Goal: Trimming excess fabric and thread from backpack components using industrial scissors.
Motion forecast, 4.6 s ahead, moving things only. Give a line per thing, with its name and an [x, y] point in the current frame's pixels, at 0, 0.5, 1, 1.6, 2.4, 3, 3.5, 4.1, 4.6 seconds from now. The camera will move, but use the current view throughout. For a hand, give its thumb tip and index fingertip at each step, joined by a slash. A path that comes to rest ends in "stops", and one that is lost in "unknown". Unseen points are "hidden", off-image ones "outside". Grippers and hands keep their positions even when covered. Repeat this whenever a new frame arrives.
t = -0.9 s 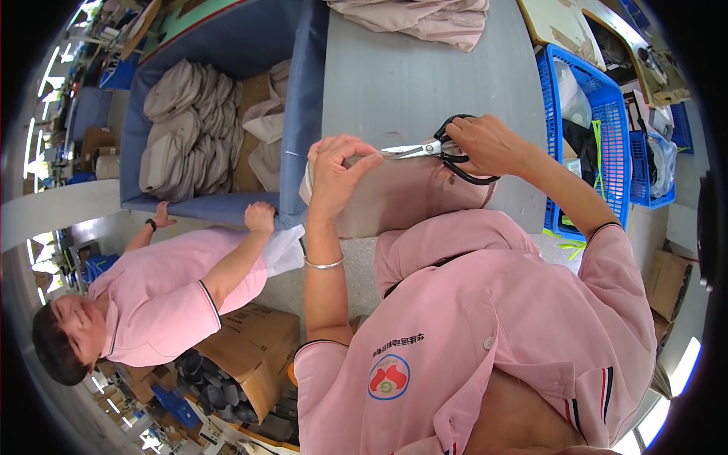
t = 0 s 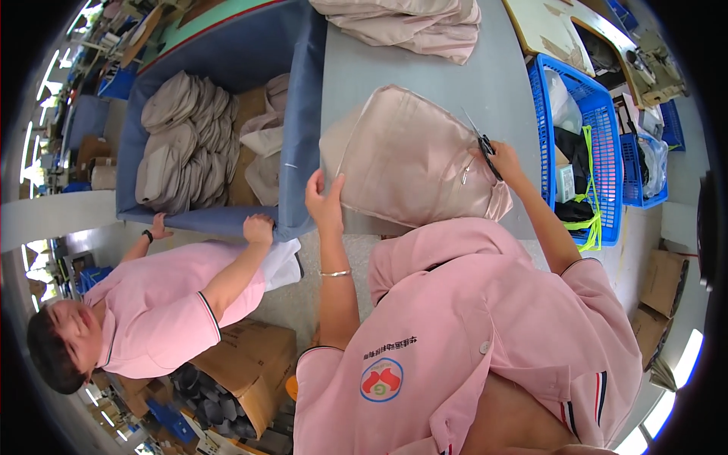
black-handled scissors: [482, 142] [486, 154] [475, 184] [487, 158] [462, 134] [454, 134] [454, 133] [450, 133] [484, 163]
beige fabric backpack component: [407, 159] [416, 162] [406, 174] [390, 192] [398, 191] [398, 191] [400, 188] [403, 187] [392, 182]
left hand: [341, 178]/[327, 173] [363, 137]/[349, 130] [384, 94]/[383, 102] [374, 124]/[368, 122] [385, 128]/[381, 130] [384, 128]/[380, 129] [389, 127]/[384, 129] [389, 128]/[386, 129] [337, 243]/[328, 244]
right hand: [469, 152]/[488, 156] [474, 161]/[486, 168] [463, 190]/[468, 203] [477, 174]/[494, 170] [468, 153]/[482, 132] [461, 149]/[477, 133] [456, 155]/[476, 132] [457, 147]/[473, 133] [475, 177]/[492, 176]

